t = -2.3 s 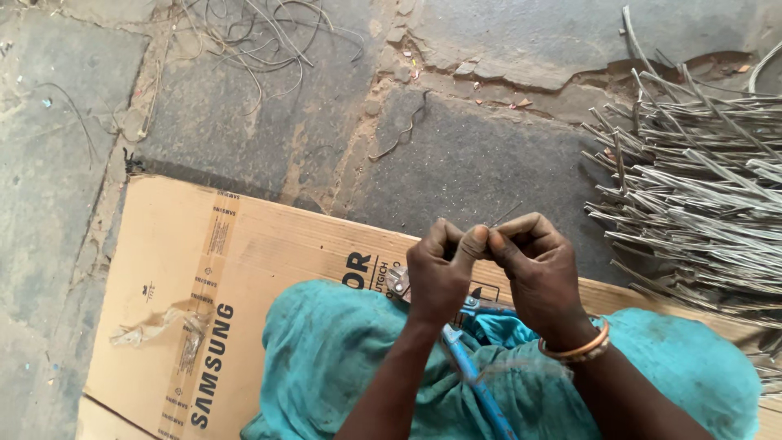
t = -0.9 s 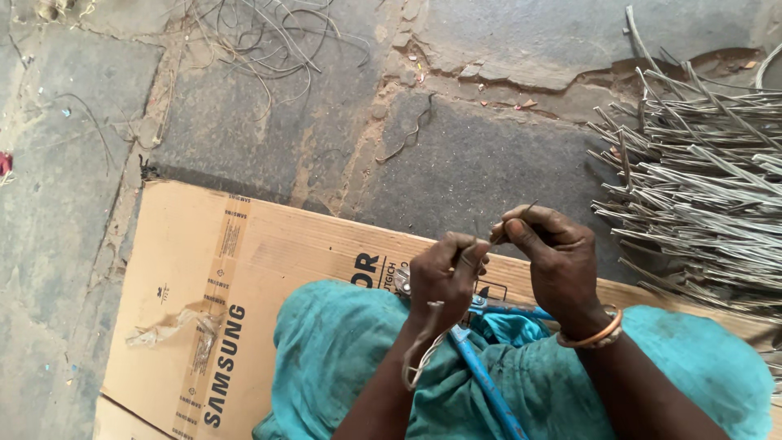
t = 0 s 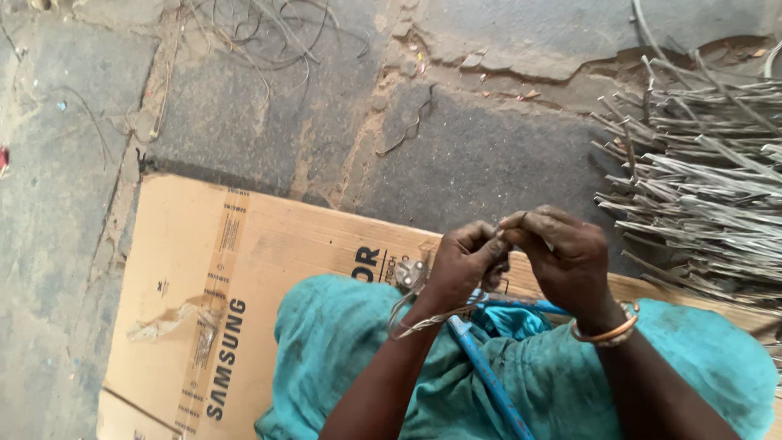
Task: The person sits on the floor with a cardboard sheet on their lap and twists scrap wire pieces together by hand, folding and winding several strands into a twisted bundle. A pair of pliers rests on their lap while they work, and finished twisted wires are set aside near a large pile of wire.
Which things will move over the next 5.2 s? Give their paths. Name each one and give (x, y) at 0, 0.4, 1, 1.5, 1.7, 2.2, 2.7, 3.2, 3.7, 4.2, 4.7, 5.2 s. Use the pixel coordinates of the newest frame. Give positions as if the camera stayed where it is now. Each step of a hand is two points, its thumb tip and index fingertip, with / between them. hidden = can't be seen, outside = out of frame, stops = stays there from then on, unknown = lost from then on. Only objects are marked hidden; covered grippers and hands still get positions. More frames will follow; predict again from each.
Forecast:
thin twisted wire strands: (446, 315) (441, 308) (486, 284) (497, 276) (486, 287) (498, 261) (517, 302) (508, 306) (511, 300) (488, 269) (500, 269) (484, 252)
left hand: (504, 235)/(500, 250) (499, 224)/(508, 243) (499, 245)/(475, 254) (515, 214)/(510, 192) (519, 211)/(511, 193) (486, 195)/(467, 164) (466, 175)/(436, 134) (519, 223)/(511, 209) (510, 212)/(521, 217) (496, 196)/(503, 197) (499, 192)/(491, 171) (487, 174)/(492, 165)
right hand: (516, 225)/(514, 221) (521, 216)/(487, 220) (506, 235)/(491, 214) (520, 211)/(497, 212) (519, 217)/(497, 223) (524, 204)/(499, 208) (542, 196)/(500, 196) (522, 212)/(490, 207) (540, 207)/(525, 211) (523, 202)/(496, 211) (524, 199)/(504, 196) (505, 206)/(500, 200)

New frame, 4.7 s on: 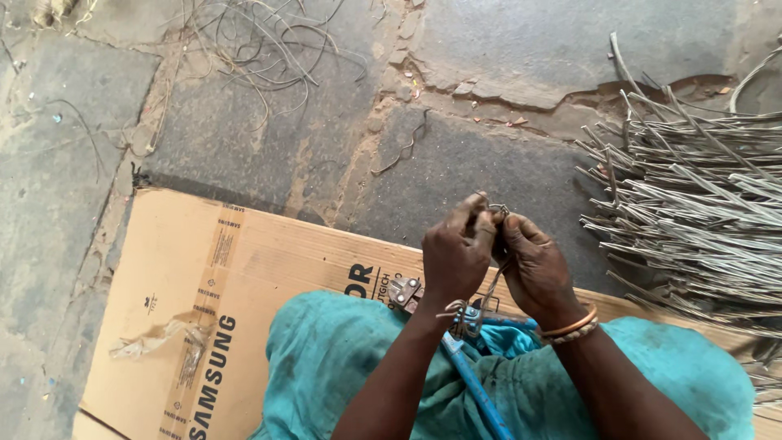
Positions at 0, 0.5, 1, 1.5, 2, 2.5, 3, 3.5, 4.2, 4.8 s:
thin twisted wire strands: (491, 287) (476, 269) (473, 271) (481, 284) (442, 272) (462, 242) (483, 257) (503, 237) (497, 236) (520, 296)
left hand: (490, 212)/(482, 192) (478, 194)/(483, 186) (475, 203)/(482, 213) (441, 196)/(443, 195) (398, 177)/(405, 170) (423, 198)/(425, 193) (480, 202)/(479, 213) (495, 247)/(495, 240) (464, 218)/(470, 213) (452, 303)/(451, 289)
right hand: (514, 219)/(495, 216) (496, 226)/(492, 219) (498, 234)/(491, 224) (502, 239)/(517, 206) (460, 293)/(483, 281) (469, 253)/(471, 211) (491, 231)/(478, 242) (525, 212)/(512, 224) (500, 250)/(507, 226) (549, 236)/(544, 223)

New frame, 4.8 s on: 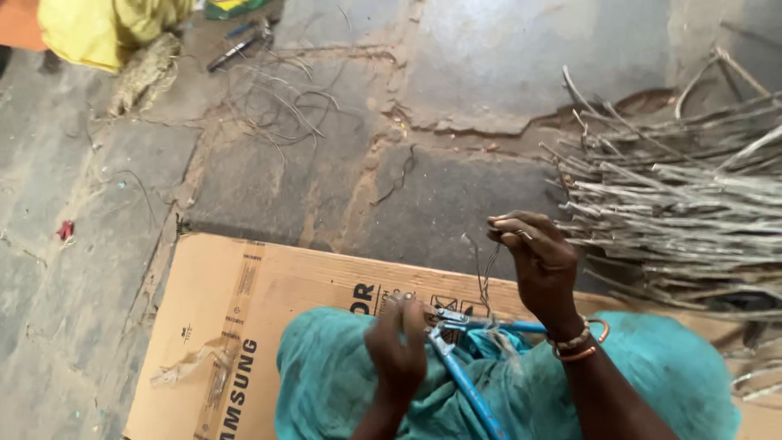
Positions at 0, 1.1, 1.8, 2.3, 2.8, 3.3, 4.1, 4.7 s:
thin twisted wire strands: (486, 287) (479, 280) (449, 259) (489, 234) (479, 262) (475, 288) (463, 272) (456, 259)
left hand: (433, 302)/(435, 292) (464, 253)/(469, 259) (364, 208)/(380, 204) (381, 244)/(392, 253) (422, 247)/(430, 258) (429, 232)/(454, 245) (456, 240)/(466, 254) (449, 269)/(449, 261)
right hand: (505, 233)/(499, 222) (540, 217)/(512, 225) (473, 273)/(467, 276) (501, 235)/(498, 242) (550, 215)/(530, 224) (534, 216)/(511, 230) (453, 310)/(447, 302) (475, 267)/(480, 246)

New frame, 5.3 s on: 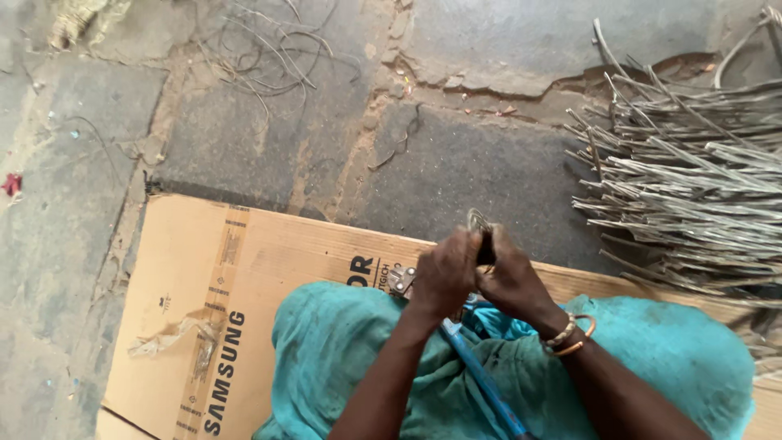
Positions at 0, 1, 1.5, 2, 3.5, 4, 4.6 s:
thin twisted wire strands: (477, 226) (433, 229) (516, 244) hidden hidden hidden hidden
long straight stranded wire: hidden hidden hidden hidden hidden outside (365, 271)
left hand: (481, 246)/(474, 244) (403, 194)/(432, 207) (412, 248)/(427, 232) (413, 245)/(429, 249) (403, 264)/(419, 268) (402, 270)/(417, 271) (215, 221)/(244, 197)
right hand: (469, 263)/(479, 241) (464, 279)/(466, 235) (499, 270)/(499, 237) outside outside (781, 122)/outside (534, 299)/(510, 281)

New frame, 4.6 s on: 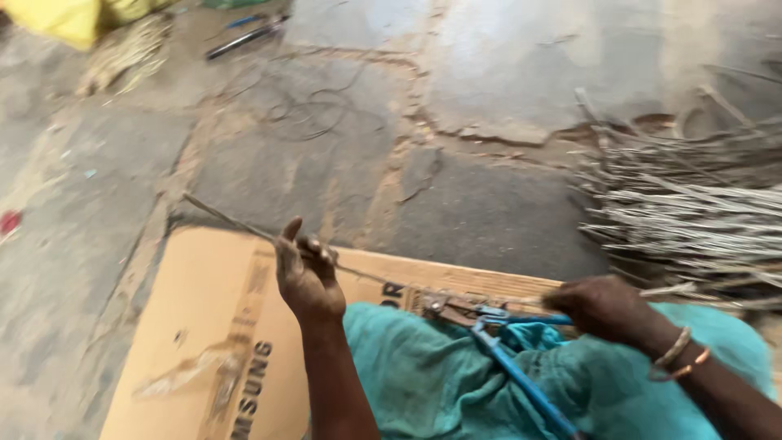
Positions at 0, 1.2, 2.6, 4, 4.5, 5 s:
long straight stranded wire: (409, 287) (496, 274) (458, 292) (497, 268) (521, 271) (503, 273)
left hand: (275, 240)/(299, 219) (448, 289)/(447, 260) (178, 334)/(174, 320) (560, 357)/(554, 338) (588, 355)/(594, 332) (577, 352)/(572, 339)
right hand: (561, 312)/(537, 297) (447, 309)/(442, 284) (616, 225)/(596, 213) (517, 342)/(519, 317) (542, 343)/(541, 318) (538, 356)/(532, 340)

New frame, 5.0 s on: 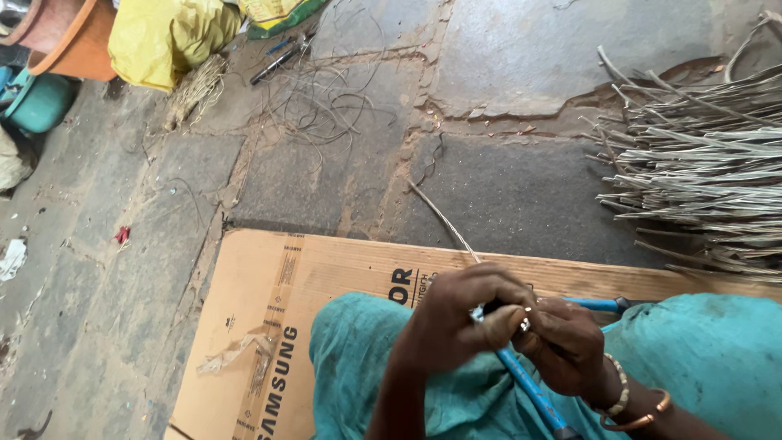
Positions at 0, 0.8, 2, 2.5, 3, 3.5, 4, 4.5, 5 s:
long straight stranded wire: (467, 247) (469, 248) (465, 247) (461, 246) (464, 245) (449, 245) stops
left hand: (525, 323)/(526, 310) (523, 309)/(515, 288) (538, 316)/(515, 308) (528, 314)/(506, 308) (519, 313)/(504, 294) (507, 270)/(506, 257) (524, 306)/(519, 284) (519, 303)/(508, 290) (515, 315)/(507, 301)
right hand: (519, 336)/(513, 319) (514, 325)/(516, 299) (530, 310)/(530, 299) (525, 313)/(526, 295) (530, 311)/(532, 302) (522, 307)/(530, 297) (526, 303)/(522, 290) (515, 309)/(523, 297) (521, 316)/(523, 297)

